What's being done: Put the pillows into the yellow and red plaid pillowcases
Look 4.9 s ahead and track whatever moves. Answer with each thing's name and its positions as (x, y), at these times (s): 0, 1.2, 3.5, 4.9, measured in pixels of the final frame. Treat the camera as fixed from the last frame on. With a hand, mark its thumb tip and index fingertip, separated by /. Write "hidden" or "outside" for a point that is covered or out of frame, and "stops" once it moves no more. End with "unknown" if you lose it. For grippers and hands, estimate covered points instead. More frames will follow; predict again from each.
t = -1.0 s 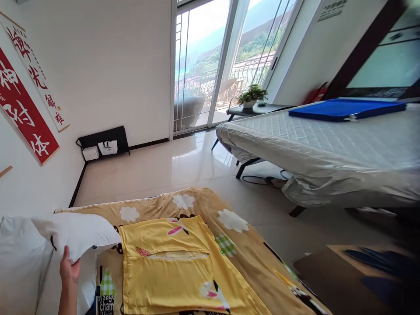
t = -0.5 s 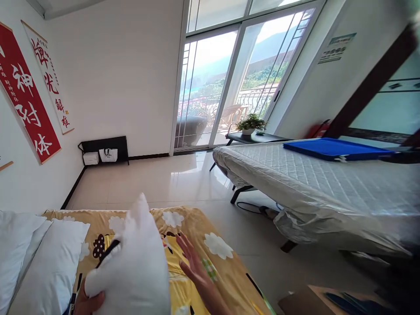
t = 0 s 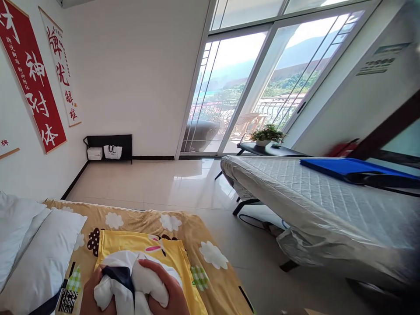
white pillow with navy trim: (131, 284) (166, 306) (181, 265) (172, 256)
yellow cartoon pillowcase: (144, 249) (144, 249) (134, 272) (120, 280)
left hand: (115, 287)/(113, 273) (150, 287)/(145, 283) (122, 284)/(118, 282) (119, 272)/(117, 260)
right hand: (149, 294)/(137, 261) outside/(146, 270) (178, 252)/(174, 245) (151, 267)/(149, 253)

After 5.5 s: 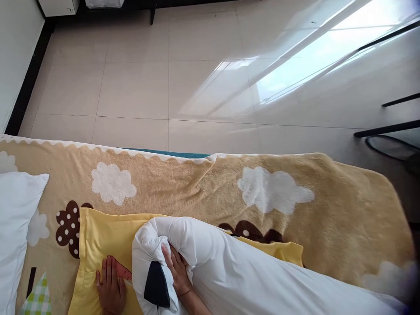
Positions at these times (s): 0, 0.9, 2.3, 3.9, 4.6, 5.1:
white pillow with navy trim: (240, 276) (215, 278) outside hidden outside outside
yellow cartoon pillowcase: (118, 245) (118, 245) (148, 221) (157, 244) (149, 231) (149, 240)
left hand: (117, 277)/(113, 262) (118, 279)/(114, 263) (124, 257)/(130, 254) (161, 302)/(166, 301) outside outside
right hand: (162, 266)/(161, 248) (154, 259)/(154, 244) outside unknown

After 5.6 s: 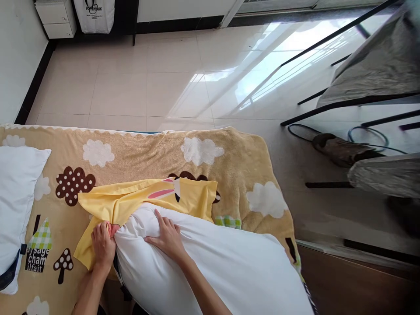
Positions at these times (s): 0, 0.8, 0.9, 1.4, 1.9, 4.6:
white pillow with navy trim: (210, 267) (204, 252) (205, 253) (206, 249) (212, 250) hidden
yellow cartoon pillowcase: (131, 199) (127, 202) (125, 205) (120, 200) (114, 194) hidden
left hand: (110, 230)/(109, 225) (115, 225)/(120, 219) (112, 230)/(115, 224) (97, 236)/(97, 235) (100, 240)/(104, 245) unknown
right hand: (148, 234)/(155, 210) (142, 222)/(141, 211) (142, 234)/(141, 219) (134, 262)/(120, 249) (113, 226)/(107, 224) unknown

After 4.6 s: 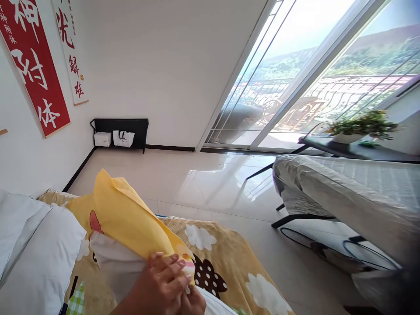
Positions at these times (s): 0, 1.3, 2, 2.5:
white pillow with navy trim: (125, 271) (153, 270) (147, 274) (144, 277)
yellow cartoon pillowcase: (128, 219) (150, 198) (146, 199) (142, 208)
left hand: (171, 288)/(180, 274) (106, 222)/(107, 228) (91, 214)/(90, 204) (96, 228)/(96, 229)
right hand: (173, 275)/(173, 279) (187, 273)/(179, 269) (183, 262)/(174, 256) (185, 265)/(176, 266)

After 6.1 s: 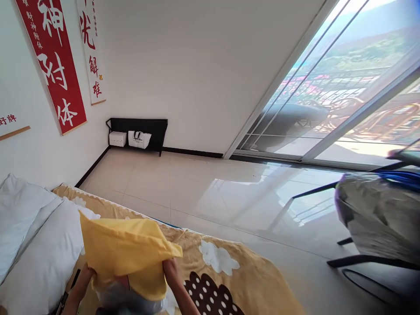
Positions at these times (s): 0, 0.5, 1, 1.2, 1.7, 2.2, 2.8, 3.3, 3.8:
white pillow with navy trim: (125, 297) (119, 300) (120, 303) (120, 302) (122, 306) hidden hidden hidden hidden
yellow cartoon pillowcase: (128, 249) (130, 259) (130, 267) (128, 263) (128, 269) (126, 268) (130, 266) (137, 275) (130, 269)
right hand: (161, 244)/(153, 242) (159, 255)/(156, 248) (170, 266)/(162, 261) (159, 270)/(157, 249) (160, 260)/(156, 252) unknown

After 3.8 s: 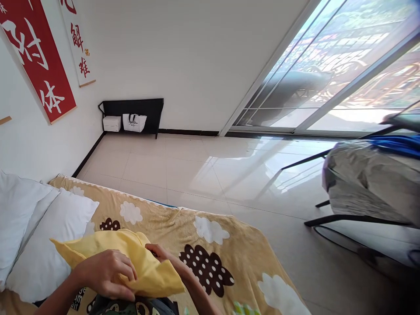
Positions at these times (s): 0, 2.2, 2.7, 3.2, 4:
yellow cartoon pillowcase: (128, 258) (123, 266) (124, 262) (132, 270) (123, 277)
left hand: (135, 295)/(134, 294) (93, 247)/(96, 253) (118, 229)/(120, 232) (142, 237)/(137, 242) (137, 243)/(132, 243)
right hand: (148, 261)/(149, 257) (155, 236)/(160, 242) (158, 246)/(150, 243) (163, 231)/(162, 242) (150, 245)/(145, 248)

